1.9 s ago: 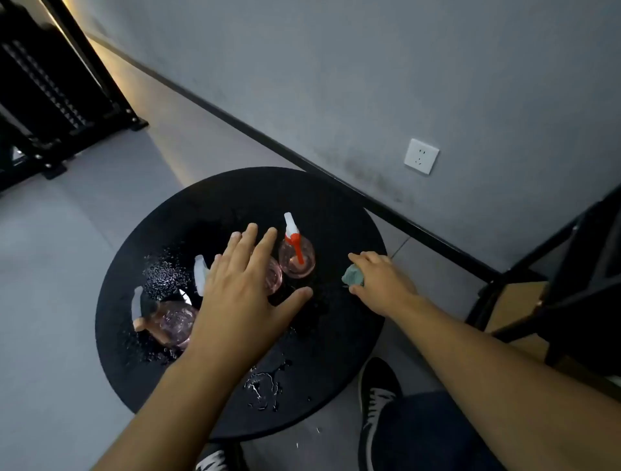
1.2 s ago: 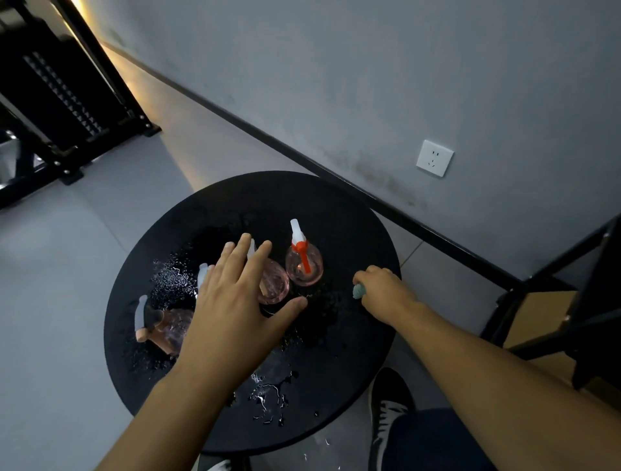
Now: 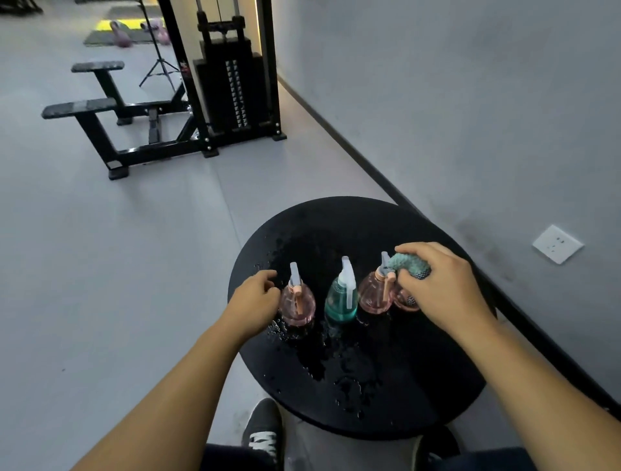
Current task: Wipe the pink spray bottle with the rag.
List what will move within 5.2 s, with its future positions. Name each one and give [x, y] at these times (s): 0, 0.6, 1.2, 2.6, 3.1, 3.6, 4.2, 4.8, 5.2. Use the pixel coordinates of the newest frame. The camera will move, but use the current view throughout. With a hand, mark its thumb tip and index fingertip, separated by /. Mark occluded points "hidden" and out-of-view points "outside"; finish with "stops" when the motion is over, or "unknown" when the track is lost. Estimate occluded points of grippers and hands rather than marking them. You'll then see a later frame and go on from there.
pink spray bottle with grey head: [297, 300] [300, 303] [296, 304] [334, 237] [337, 241] [345, 236] [342, 224] [342, 227] [350, 223]
teal rag: [409, 265] [391, 252] [396, 253] [368, 218] [351, 233] [363, 230] [380, 230] [359, 228] [371, 223]
left hand: [271, 289]/[274, 270] [305, 297]/[297, 291] [302, 300]/[297, 287] [294, 196]/[316, 209] [314, 199]/[329, 216] [326, 198]/[337, 217] [304, 188]/[323, 201] [324, 191]/[338, 211] [324, 187]/[338, 204]
right hand: [407, 273]/[396, 250] [388, 260]/[378, 240] [394, 258]/[384, 239] [364, 220]/[364, 204] [357, 231]/[348, 215] [369, 222]/[360, 208] [382, 223]/[377, 211] [362, 226]/[357, 210] [376, 218]/[370, 201]

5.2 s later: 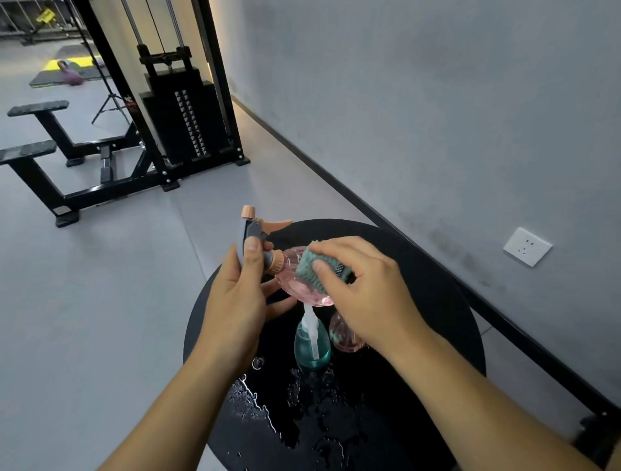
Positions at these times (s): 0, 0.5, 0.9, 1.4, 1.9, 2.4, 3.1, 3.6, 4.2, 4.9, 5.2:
pink spray bottle with grey head: [294, 271] [297, 271] [289, 272] [288, 269] [283, 267] [286, 268] [282, 265] [286, 265] [284, 265] [301, 282] [302, 282]
teal rag: [318, 269] [321, 269] [311, 272] [323, 270] [332, 272] [324, 271] [325, 270] [330, 272] [326, 279] [325, 263] [334, 274]
left hand: [254, 237]/[276, 252] [259, 240]/[280, 252] [254, 240]/[276, 255] [242, 235]/[267, 254] [223, 232]/[248, 247] [231, 231]/[257, 246] [253, 246]/[253, 248] [258, 229]/[258, 233] [242, 232]/[257, 243] [256, 235]/[266, 226] [260, 236]/[267, 230]
right hand: [323, 262]/[314, 243] [327, 258]/[314, 242] [313, 273]/[305, 253] [323, 274]/[312, 259] [331, 275]/[321, 259] [326, 272]/[316, 255] [326, 270]/[318, 254] [329, 274]/[323, 258] [323, 283]/[317, 267] [325, 259]/[319, 244] [333, 270]/[323, 260]

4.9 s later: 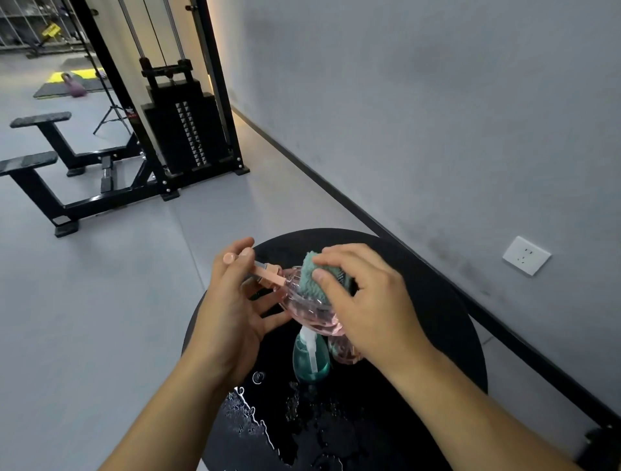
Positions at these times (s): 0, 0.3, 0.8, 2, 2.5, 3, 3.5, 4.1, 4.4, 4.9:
pink spray bottle with grey head: [298, 295] [299, 295] [309, 311] [297, 294] [296, 288] [300, 284] [307, 302] [320, 307] [312, 294] [302, 289]
teal rag: [322, 276] [331, 287] [324, 295] [329, 297] [345, 294] [333, 298] [327, 291] [335, 291] [341, 287] [331, 297]
left hand: [253, 248]/[263, 239] [256, 249]/[264, 243] [283, 264]/[288, 255] [259, 242]/[264, 254] [240, 238]/[249, 251] [262, 253]/[269, 245] [296, 269]/[288, 257] [308, 273]/[300, 260] [278, 263]/[279, 254] [264, 262]/[268, 251]
right hand: [322, 272]/[316, 257] [330, 282]/[320, 272] [318, 282]/[312, 271] [323, 291]/[319, 284] [340, 284]/[338, 281] [331, 287]/[325, 277] [322, 283]/[318, 267] [329, 280]/[327, 268] [338, 277]/[332, 266] [328, 288]/[325, 281]

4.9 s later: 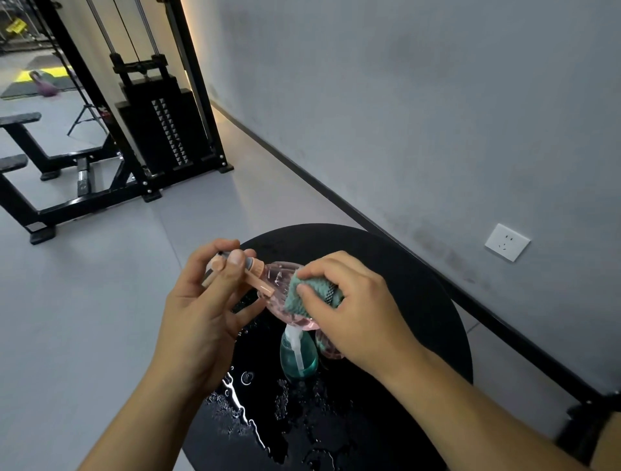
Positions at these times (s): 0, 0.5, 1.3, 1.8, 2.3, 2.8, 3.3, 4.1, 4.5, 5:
pink spray bottle with grey head: [278, 287] [275, 279] [268, 278] [266, 275] [268, 267] [287, 281] [282, 289] [292, 298] [284, 288] [269, 281]
teal rag: [310, 294] [325, 288] [327, 286] [322, 286] [324, 285] [322, 266] [306, 291] [320, 289] [324, 287] [321, 296]
left hand: [238, 262]/[241, 250] [218, 249]/[219, 242] [198, 246]/[206, 250] [207, 259]/[220, 264] [197, 244]/[219, 252] [232, 249]/[255, 252] [243, 258]/[261, 255] [251, 264]/[272, 260] [236, 257]/[252, 256] [210, 250]/[229, 254]
right hand: [307, 285]/[304, 278] [321, 277]/[317, 272] [324, 272]/[322, 270] [318, 276]/[319, 271] [321, 279]/[320, 272] [323, 258]/[321, 244] [304, 282]/[293, 263] [317, 277]/[310, 264] [321, 280]/[312, 267] [317, 287]/[311, 277]

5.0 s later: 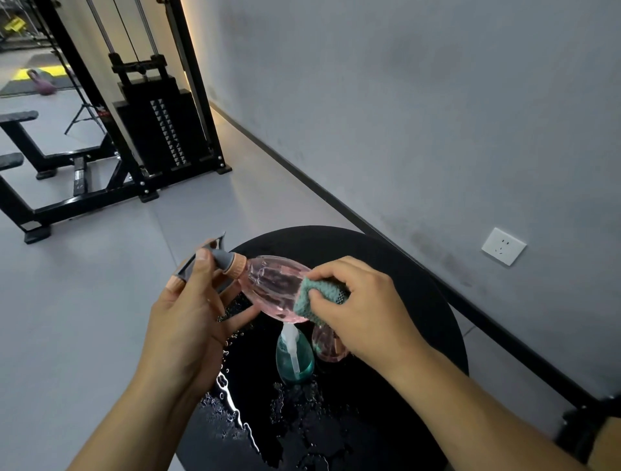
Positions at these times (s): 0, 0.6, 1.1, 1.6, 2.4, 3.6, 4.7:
pink spray bottle with grey head: [266, 283] [262, 282] [269, 278] [284, 291] [275, 286] [268, 280] [260, 287]
teal rag: [318, 298] [314, 297] [319, 292] [321, 288] [317, 289] [331, 286] [316, 293]
left hand: [207, 251]/[225, 255] [202, 250]/[221, 254] [215, 255]/[233, 248] [236, 268]/[257, 262] [218, 260]/[235, 257] [201, 248]/[221, 246] [223, 249]/[212, 257]
right hand: [314, 290]/[308, 280] [308, 292]/[303, 282] [316, 284]/[309, 272] [315, 278]/[308, 262] [316, 283]/[306, 269] [326, 271]/[319, 259] [312, 279]/[306, 268]

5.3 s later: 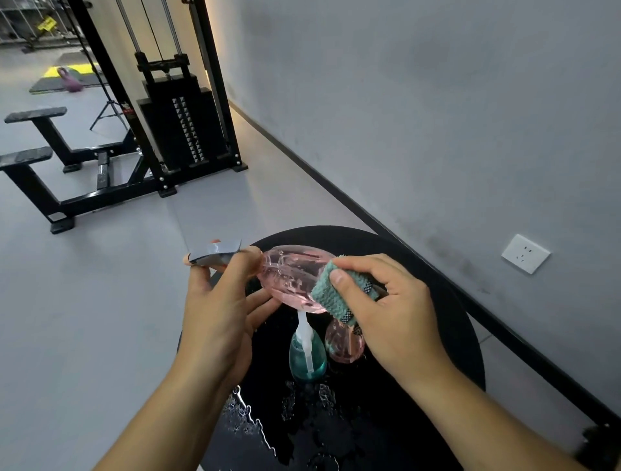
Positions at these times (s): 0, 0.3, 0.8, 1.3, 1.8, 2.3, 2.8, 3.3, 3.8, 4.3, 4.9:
pink spray bottle with grey head: [284, 276] [300, 293] [298, 298] [303, 291] [304, 295] [296, 290] [296, 283] [310, 296] [314, 304] [304, 294] [304, 302]
teal rag: [341, 291] [336, 281] [330, 296] [351, 284] [340, 293] [338, 290] [357, 288] [354, 290] [351, 296] [351, 299] [340, 303]
left hand: [259, 251]/[243, 247] [285, 266]/[260, 238] [284, 271]/[264, 248] [271, 263]/[247, 229] [283, 273]/[262, 240] [268, 264]/[249, 243] [255, 261]/[239, 240] [289, 287]/[270, 242] [303, 293]/[275, 247] [272, 267]/[248, 246] [276, 271]/[255, 252]
right hand: [340, 277]/[336, 265] [332, 276]/[332, 259] [325, 291]/[316, 277] [346, 276]/[337, 262] [334, 286]/[324, 273] [334, 287]/[325, 273] [351, 275]/[343, 262] [349, 278]/[339, 266] [344, 283]/[336, 270] [345, 287]/[338, 277] [336, 291]/[326, 278]

